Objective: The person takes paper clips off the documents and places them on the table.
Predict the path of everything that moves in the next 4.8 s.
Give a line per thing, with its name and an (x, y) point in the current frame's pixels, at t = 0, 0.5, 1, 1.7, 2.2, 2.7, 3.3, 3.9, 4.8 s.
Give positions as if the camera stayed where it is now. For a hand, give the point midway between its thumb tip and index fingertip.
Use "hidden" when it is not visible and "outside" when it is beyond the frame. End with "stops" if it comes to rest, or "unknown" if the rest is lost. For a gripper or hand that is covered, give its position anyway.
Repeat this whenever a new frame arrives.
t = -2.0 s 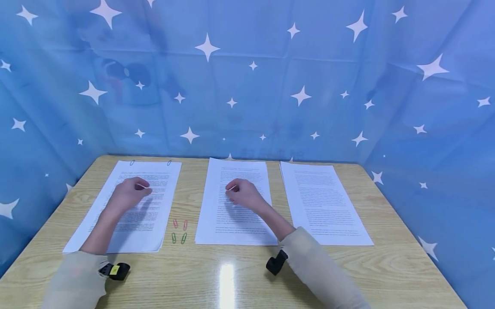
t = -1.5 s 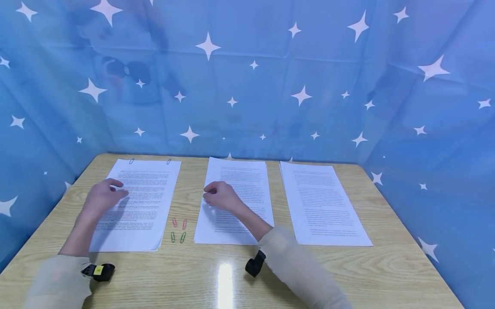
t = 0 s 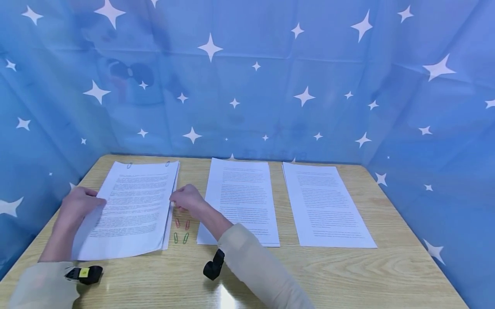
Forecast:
stack of printed white paper: (130, 209) (126, 210) (122, 200) (115, 184) (119, 178) (134, 183) (174, 185) (208, 192) (247, 195)
blue paper clip: (129, 166) (134, 158) (122, 138) (101, 120) (105, 107) (122, 105) (149, 112) (180, 124) (224, 132)
blue paper clip: (168, 164) (172, 169) (168, 152) (163, 134) (168, 123) (183, 119) (212, 117) (235, 123) (279, 133)
left hand: (102, 201) (102, 195) (94, 187) (81, 175) (78, 166) (99, 160) (145, 172) (184, 184) (222, 190)
right hand: (176, 199) (173, 198) (173, 197) (170, 192) (172, 183) (187, 180) (222, 176) (252, 177) (288, 176)

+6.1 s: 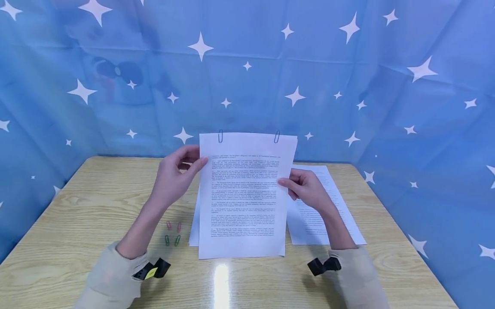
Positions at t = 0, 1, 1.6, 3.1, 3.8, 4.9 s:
stack of printed white paper: (245, 194) (242, 204) (242, 206) (246, 199) stops
blue paper clip: (220, 136) (212, 152) (209, 151) (184, 172) (178, 198) (170, 230)
blue paper clip: (277, 137) (273, 146) (272, 148) (276, 142) stops
left hand: (212, 155) (217, 149) (213, 147) (189, 166) (183, 193) (177, 226)

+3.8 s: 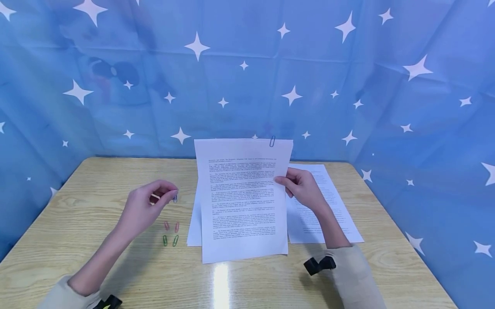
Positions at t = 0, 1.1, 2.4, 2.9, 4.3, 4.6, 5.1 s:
blue paper clip: (175, 198) (168, 230) (162, 237) stops
left hand: (181, 193) (174, 226) (168, 217) (173, 199) (198, 163) (207, 159) (224, 155)

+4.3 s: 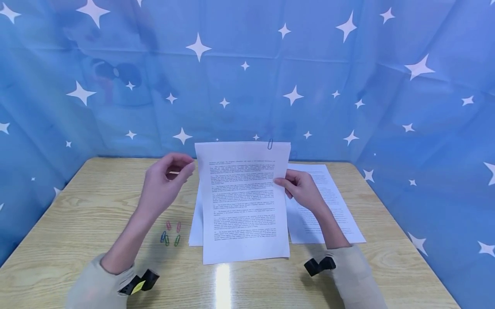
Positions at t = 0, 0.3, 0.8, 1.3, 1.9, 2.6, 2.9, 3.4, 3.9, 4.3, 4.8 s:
stack of printed white paper: (244, 201) (244, 202) (242, 203) (240, 204) (240, 206) stops
blue paper clip: (270, 143) (269, 144) (268, 146) (265, 147) (261, 149) (260, 151) (258, 154) (258, 157) (258, 157) (257, 154) (254, 154)
left hand: (199, 163) (208, 159) (225, 155) (242, 153) (258, 149) (267, 146) (266, 151) (266, 153) (266, 153) (264, 149) (261, 149)

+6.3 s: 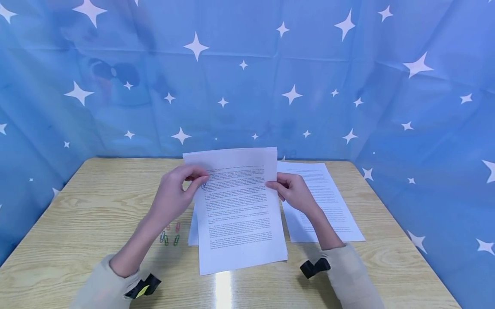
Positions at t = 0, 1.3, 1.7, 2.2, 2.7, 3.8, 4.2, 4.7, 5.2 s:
stack of printed white paper: (237, 208) (237, 209) (236, 208) (236, 209) (236, 209) (238, 206) (240, 202) (246, 191) (242, 187)
blue paper clip: (203, 184) (185, 219) (184, 226) (182, 233) stops
left hand: (213, 178) (193, 215) (192, 221) (189, 228) (187, 229) (197, 188) (206, 183) (217, 183) (213, 178)
right hand: (272, 182) (272, 184) (272, 185) (272, 185) (273, 184) (274, 181) (276, 178) (283, 174) (285, 171)

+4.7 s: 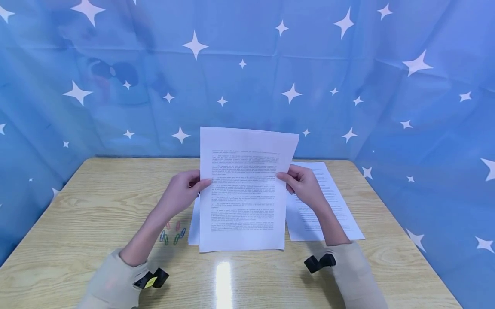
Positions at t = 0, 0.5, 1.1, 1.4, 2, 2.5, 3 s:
stack of printed white paper: (245, 190) (242, 186) (235, 182) (231, 178) (206, 174) (185, 176) (163, 178)
left hand: (216, 182) (212, 177) (206, 171) (199, 170) (173, 167) (152, 164) (131, 164)
right hand: (282, 172) (284, 170) (280, 180) (275, 175) (250, 171) (230, 173) (209, 176)

